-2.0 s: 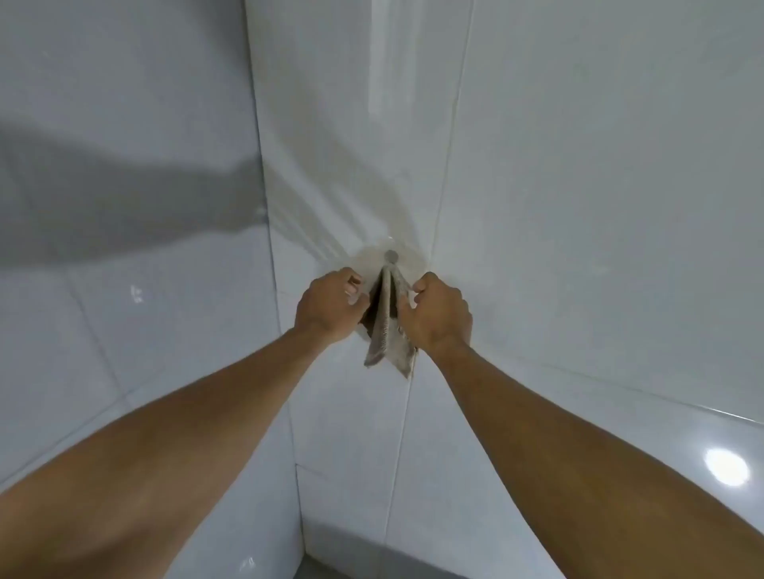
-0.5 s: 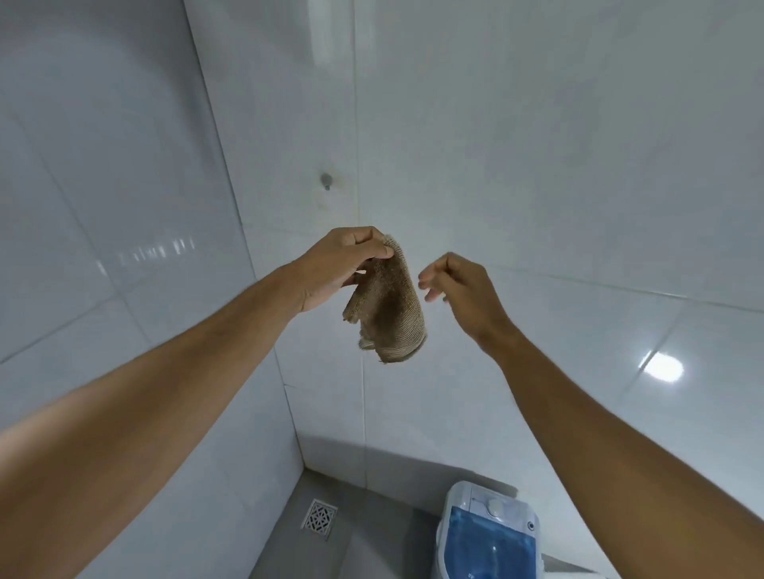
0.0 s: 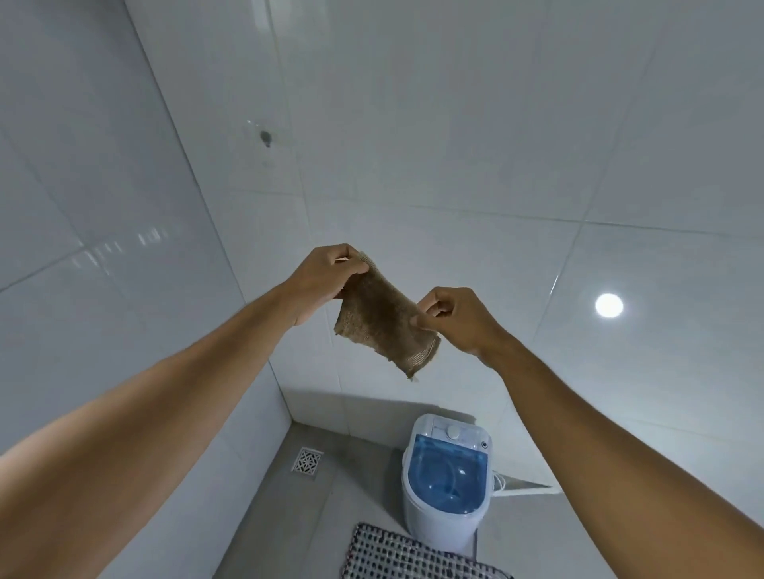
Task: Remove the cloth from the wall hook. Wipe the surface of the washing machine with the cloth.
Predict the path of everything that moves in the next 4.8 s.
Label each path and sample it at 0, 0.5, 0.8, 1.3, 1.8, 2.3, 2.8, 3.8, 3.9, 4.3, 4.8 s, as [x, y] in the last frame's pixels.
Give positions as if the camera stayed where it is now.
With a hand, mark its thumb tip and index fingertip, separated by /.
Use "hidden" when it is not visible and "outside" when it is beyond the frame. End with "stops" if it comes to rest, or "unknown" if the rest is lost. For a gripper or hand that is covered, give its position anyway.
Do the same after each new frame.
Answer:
frayed beige cloth: [382, 319] [430, 369] [445, 421] [461, 470] [483, 479] [500, 479] [500, 458] [478, 445] [479, 448] [479, 460] [478, 474]
left hand: [365, 267]/[367, 273] [401, 325]/[404, 330] [415, 376]/[419, 378] [444, 431]/[445, 431] [401, 474]/[402, 459] [406, 472]/[408, 453] stops
right hand: [414, 324]/[418, 320] [459, 365]/[464, 380] [460, 419]/[450, 404] [475, 477]/[464, 448] [501, 479]/[490, 462] [507, 489]/[514, 464] [509, 454]/[500, 448] [476, 461]/[472, 439] [476, 466]/[471, 444] [478, 477]/[471, 454] [476, 490]/[471, 467]

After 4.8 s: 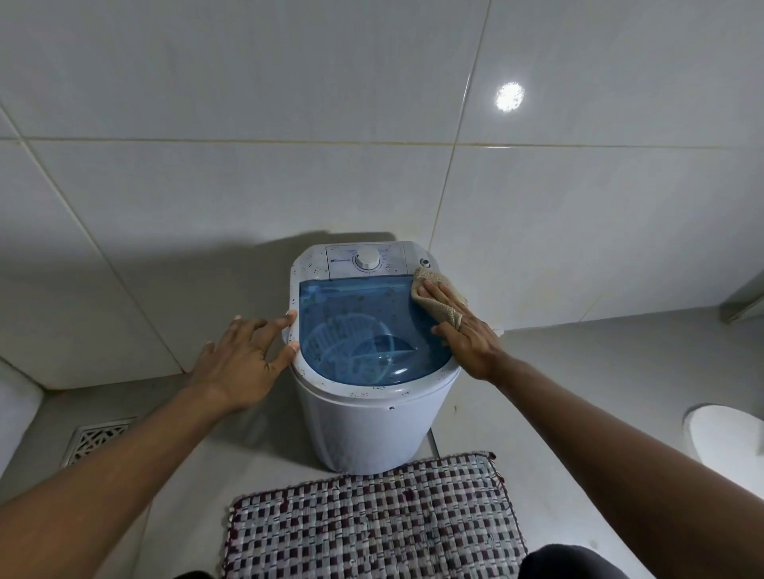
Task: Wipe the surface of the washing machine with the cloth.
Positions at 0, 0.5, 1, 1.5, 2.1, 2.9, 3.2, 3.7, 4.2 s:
frayed beige cloth: [436, 296] [442, 318] [446, 338] [435, 360] [398, 381] [334, 389] [319, 384] [394, 326] [335, 383]
left hand: [294, 342]/[287, 311] [295, 342]/[288, 312] [296, 342]/[290, 313] [294, 342]/[289, 313] [295, 342]/[289, 314] [294, 343]/[288, 313] [295, 341]/[291, 312] [293, 337]/[289, 310] [266, 367]/[256, 347]
right hand: [440, 323]/[419, 292] [439, 345]/[426, 313] [429, 363]/[428, 321] [394, 377]/[430, 339] [345, 396]/[395, 355] [280, 410]/[322, 362] [297, 394]/[279, 381] [389, 327]/[382, 314] [333, 433]/[304, 385]

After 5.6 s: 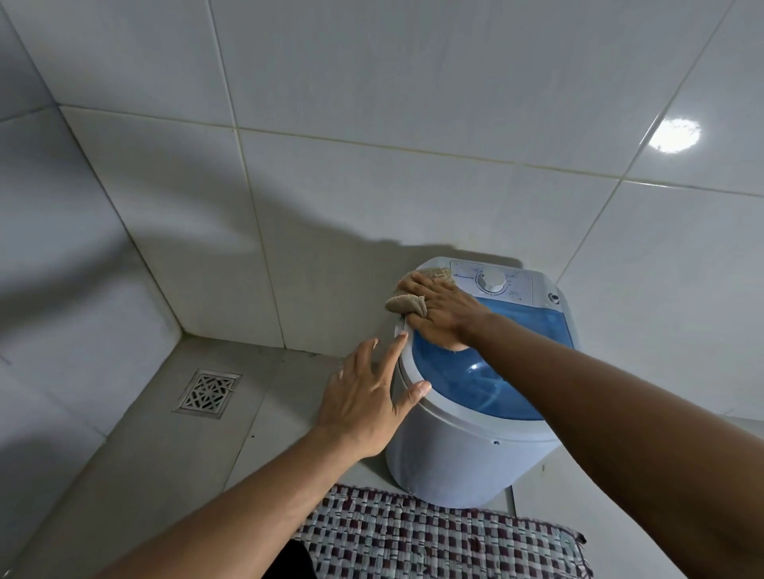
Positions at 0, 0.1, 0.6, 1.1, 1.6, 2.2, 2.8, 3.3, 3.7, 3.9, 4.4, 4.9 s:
frayed beige cloth: [423, 293] [423, 287] [425, 269] [511, 215] [604, 301] [522, 274] [537, 311] [541, 330] [548, 353] [548, 364] [554, 397] [538, 410]
right hand: [405, 311]/[393, 286] [405, 305]/[398, 281] [405, 283]/[411, 275] [546, 196]/[517, 206] [633, 286]/[610, 295] [517, 293]/[503, 265] [524, 337]/[508, 302] [526, 359]/[510, 319] [535, 385]/[514, 341] [535, 400]/[515, 354] [517, 432]/[527, 374] [545, 409]/[503, 385]

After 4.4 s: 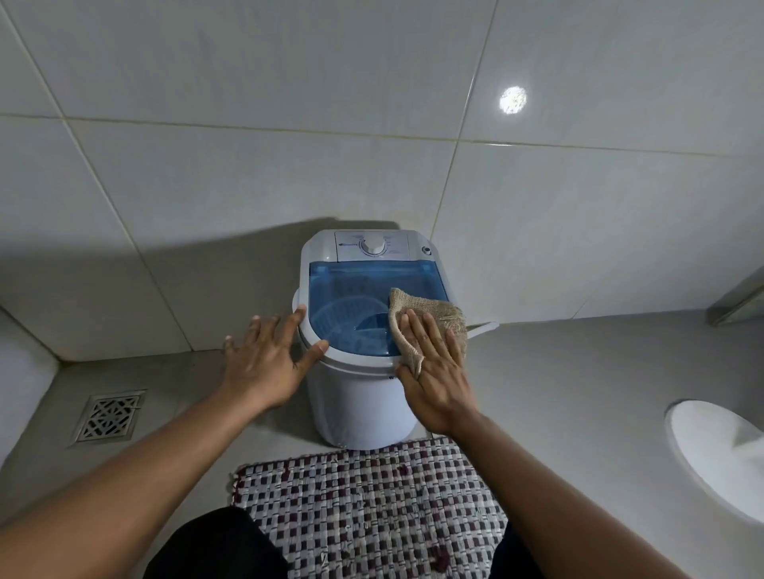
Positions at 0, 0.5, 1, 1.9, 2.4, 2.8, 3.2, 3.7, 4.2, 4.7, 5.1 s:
frayed beige cloth: [426, 327] [408, 337] [434, 239] [359, 241] [352, 244] [364, 256] [371, 271] [374, 291] [379, 318] [380, 336] [376, 362]
right hand: [402, 361]/[405, 314] [412, 334]/[381, 325] [445, 223]/[437, 236] [318, 252]/[332, 220] [317, 262]/[319, 234] [336, 270]/[327, 251] [344, 288]/[337, 263] [350, 313]/[340, 284] [355, 347]/[341, 313] [356, 375]/[348, 326] [351, 402]/[345, 347]

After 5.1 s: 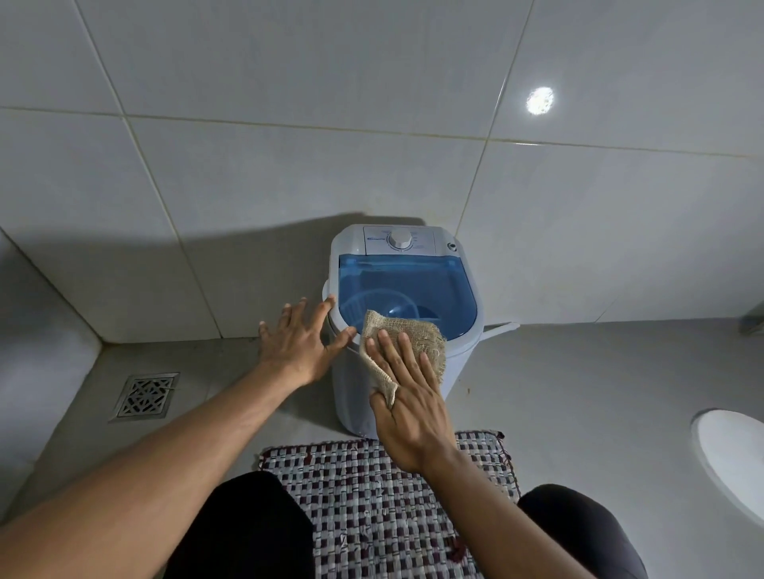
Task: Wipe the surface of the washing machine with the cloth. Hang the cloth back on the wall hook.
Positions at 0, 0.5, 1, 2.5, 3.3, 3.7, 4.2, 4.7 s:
frayed beige cloth: [403, 349] [460, 350] [405, 335] [370, 315] [403, 339] [409, 345] [374, 341] [358, 163]
left hand: [353, 328]/[329, 294] [353, 326]/[328, 296] [353, 327]/[330, 294] [319, 320]/[310, 304] [351, 306]/[359, 320] [367, 302]/[367, 301] [359, 271]/[362, 271] [304, 72]/[312, 63]
right hand: [379, 385]/[374, 334] [501, 333]/[464, 327] [373, 359]/[377, 317] [344, 341]/[324, 322] [446, 313]/[401, 310] [447, 323]/[406, 319] [420, 321]/[383, 290] [350, 110]/[351, 120]

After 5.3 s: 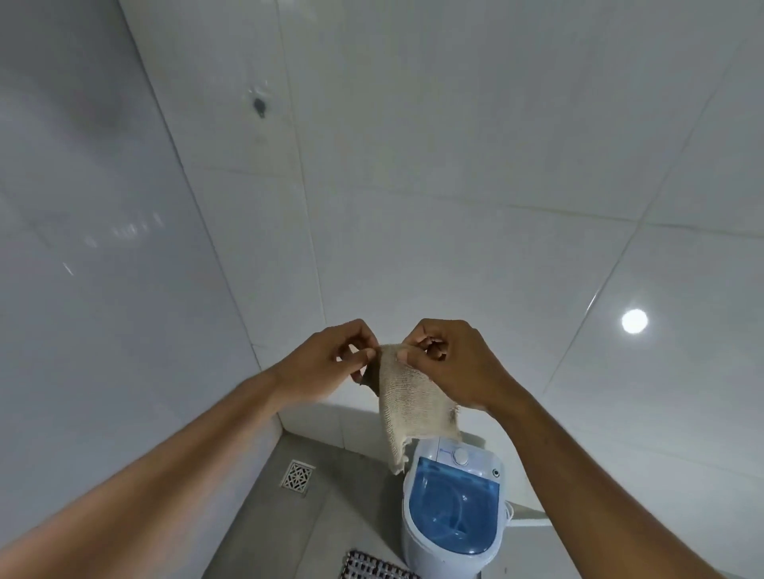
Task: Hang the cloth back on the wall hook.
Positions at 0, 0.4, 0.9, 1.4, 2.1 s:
frayed beige cloth: [413, 400] [340, 279] [251, 186] [265, 150] [261, 174]
left hand: [373, 351]/[376, 358] [298, 235]/[296, 240] [231, 139]/[231, 141] [245, 103]/[240, 101] [254, 128]/[259, 130]
right hand: [401, 351]/[403, 354] [336, 232]/[344, 233] [263, 147]/[262, 142] [268, 108]/[269, 111] [261, 135]/[257, 119]

